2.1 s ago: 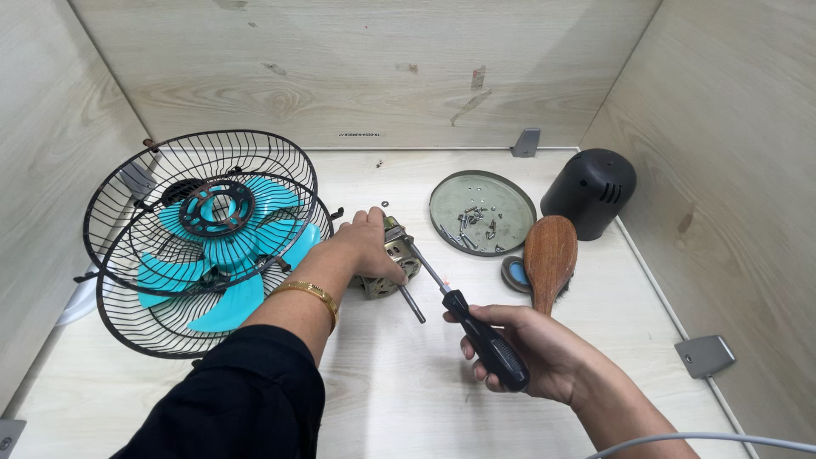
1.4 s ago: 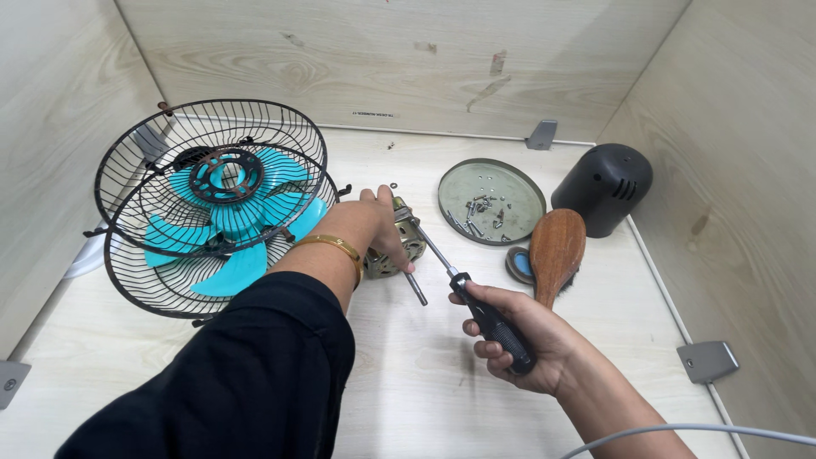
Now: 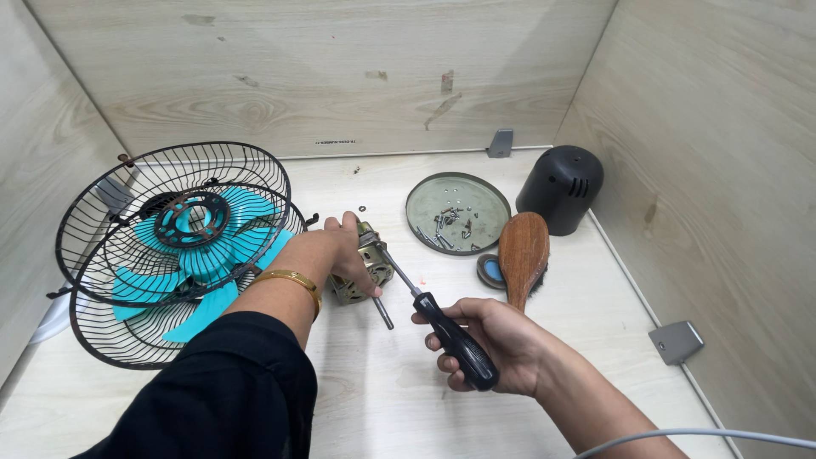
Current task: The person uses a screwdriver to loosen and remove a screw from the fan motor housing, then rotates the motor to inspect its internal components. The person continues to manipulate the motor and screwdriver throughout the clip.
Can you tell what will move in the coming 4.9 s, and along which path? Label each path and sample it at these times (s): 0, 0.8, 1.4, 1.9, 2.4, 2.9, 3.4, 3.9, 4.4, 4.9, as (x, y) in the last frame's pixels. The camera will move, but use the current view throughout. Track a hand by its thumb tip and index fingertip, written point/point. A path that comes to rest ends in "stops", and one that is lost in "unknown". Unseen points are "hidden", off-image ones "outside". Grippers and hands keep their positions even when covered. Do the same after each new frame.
left hand: (375, 300)/(344, 218) (379, 300)/(349, 219) (379, 301)/(349, 222) (381, 302)/(382, 222) (387, 299)/(375, 227) (387, 299)/(369, 216) (384, 298)/(370, 221) (384, 297)/(364, 217) (385, 296)/(373, 229) (382, 298)/(373, 230)
right hand: (448, 312)/(416, 322) (443, 303)/(429, 325) (454, 303)/(424, 328) (452, 311)/(441, 323) (454, 308)/(442, 320) (441, 316)/(436, 317) (451, 302)/(426, 315) (450, 306)/(431, 331) (455, 308)/(430, 318) (457, 313)/(432, 325)

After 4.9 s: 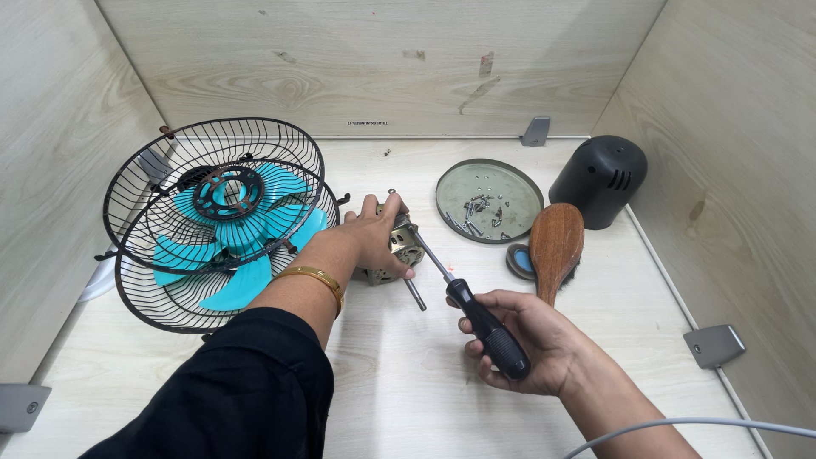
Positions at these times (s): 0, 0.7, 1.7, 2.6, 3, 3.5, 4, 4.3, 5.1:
right hand: (488, 304)/(461, 314) (489, 287)/(481, 314) (474, 296)/(482, 311) (477, 286)/(461, 312) (479, 287)/(469, 313) (472, 289)/(470, 310) (471, 291)/(478, 311) (464, 298)/(479, 313) (472, 294)/(470, 319)

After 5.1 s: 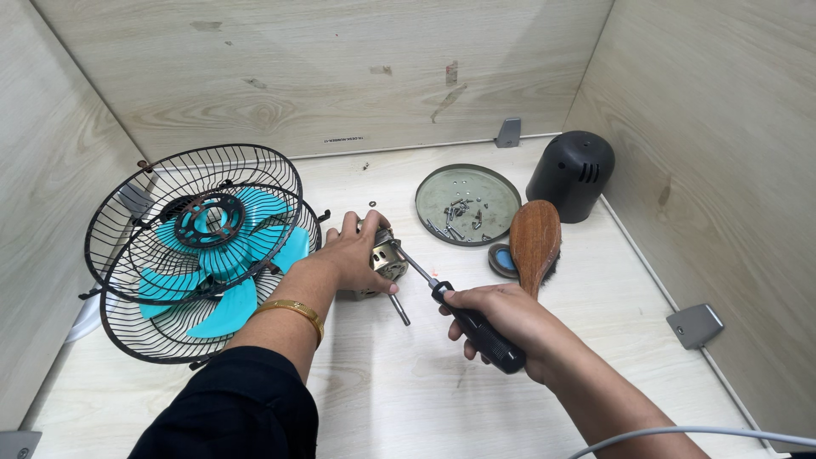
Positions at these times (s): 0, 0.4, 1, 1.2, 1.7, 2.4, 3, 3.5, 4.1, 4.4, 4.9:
right hand: (452, 298)/(452, 323) (446, 308)/(458, 323) (440, 315)/(451, 320) (445, 303)/(452, 321) (445, 301)/(460, 312) (447, 295)/(443, 318) (442, 302)/(430, 324) (435, 304)/(437, 329) (434, 309)/(443, 322) (445, 301)/(437, 326) (448, 292)/(435, 323)

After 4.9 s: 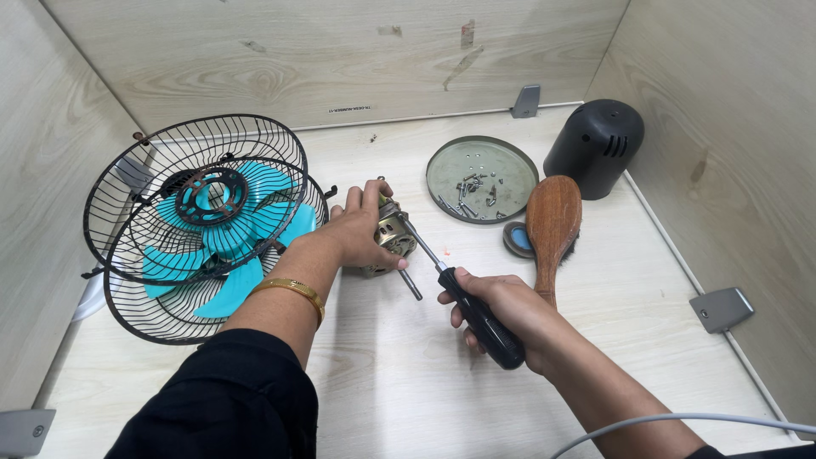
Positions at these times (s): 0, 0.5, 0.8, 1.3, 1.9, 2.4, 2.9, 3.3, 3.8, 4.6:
black-handled screwdriver: (465, 298) (462, 301) (464, 303) (465, 302) (459, 306) (459, 313) (462, 316) (450, 318) (465, 311) (461, 309)
left hand: (408, 274)/(391, 193) (407, 275)/(398, 204) stops
right hand: (461, 274)/(446, 304) (454, 280)/(445, 309) (441, 287)/(463, 299) (449, 276)/(453, 306) (458, 280)/(436, 308) (447, 289)/(445, 318) (441, 303)/(454, 318) (447, 292)/(432, 320) (449, 296)/(455, 313) (444, 301)/(453, 319)

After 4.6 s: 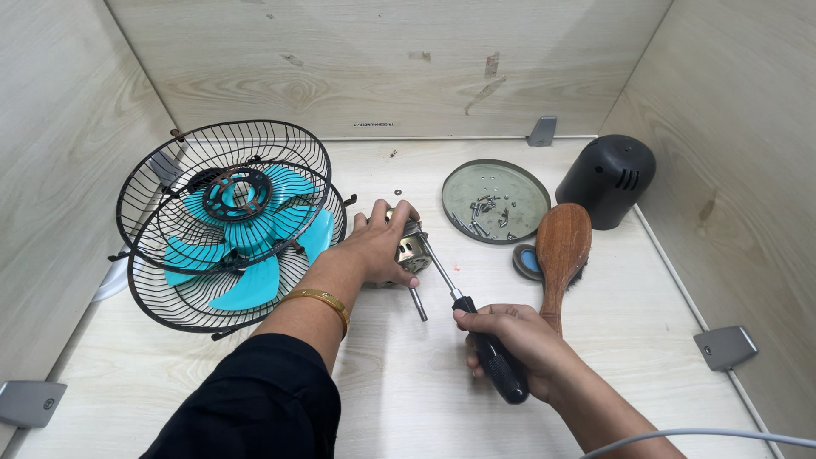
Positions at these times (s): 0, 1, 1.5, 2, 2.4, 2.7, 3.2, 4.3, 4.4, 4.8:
black-handled screwdriver: (474, 326) (470, 332) (479, 324) (479, 322) (481, 322) (474, 328) (479, 322) (482, 332) (481, 333) (495, 329)
right hand: (459, 317)/(465, 336) (463, 313)/(453, 334) (462, 309)/(474, 324) (476, 299)/(459, 323) (472, 311)/(472, 324) (475, 309)/(456, 328) (463, 316)/(471, 324) (452, 334)/(468, 348) (453, 334)/(467, 349) (459, 332)/(478, 339)

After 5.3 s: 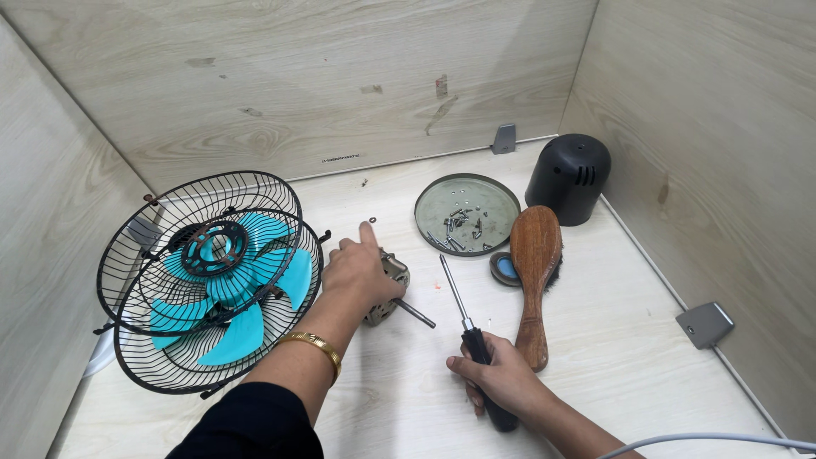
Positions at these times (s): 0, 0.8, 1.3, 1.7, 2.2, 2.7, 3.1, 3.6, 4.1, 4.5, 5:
black-handled screwdriver: (479, 347) (480, 351) (481, 346) (492, 323) (480, 312) (488, 312) (487, 320) (483, 331) (481, 333) (480, 335) (475, 336)
metal fan motor with shaft: (379, 286) (394, 271) (399, 274) (404, 276) (406, 276) (408, 279) (415, 276) (423, 277) stops
left hand: (400, 295)/(365, 234) (408, 254)/(372, 263) (420, 266)/(374, 255) (435, 275)/(374, 243) (442, 283)/(381, 243) (439, 288)/(384, 240) (443, 303)/(397, 247) (432, 313)/(401, 231) (417, 326)/(397, 265) (420, 329)/(394, 259) (440, 314)/(433, 249)
right hand: (448, 358)/(466, 362) (450, 360)/(467, 365) (448, 348)/(462, 363) (462, 305)/(460, 325) (470, 302)/(451, 305) (457, 300)/(452, 318) (459, 322)/(448, 312) (457, 333)/(442, 321) (457, 344)/(449, 332) (453, 348)/(448, 341) (447, 352)/(444, 340)

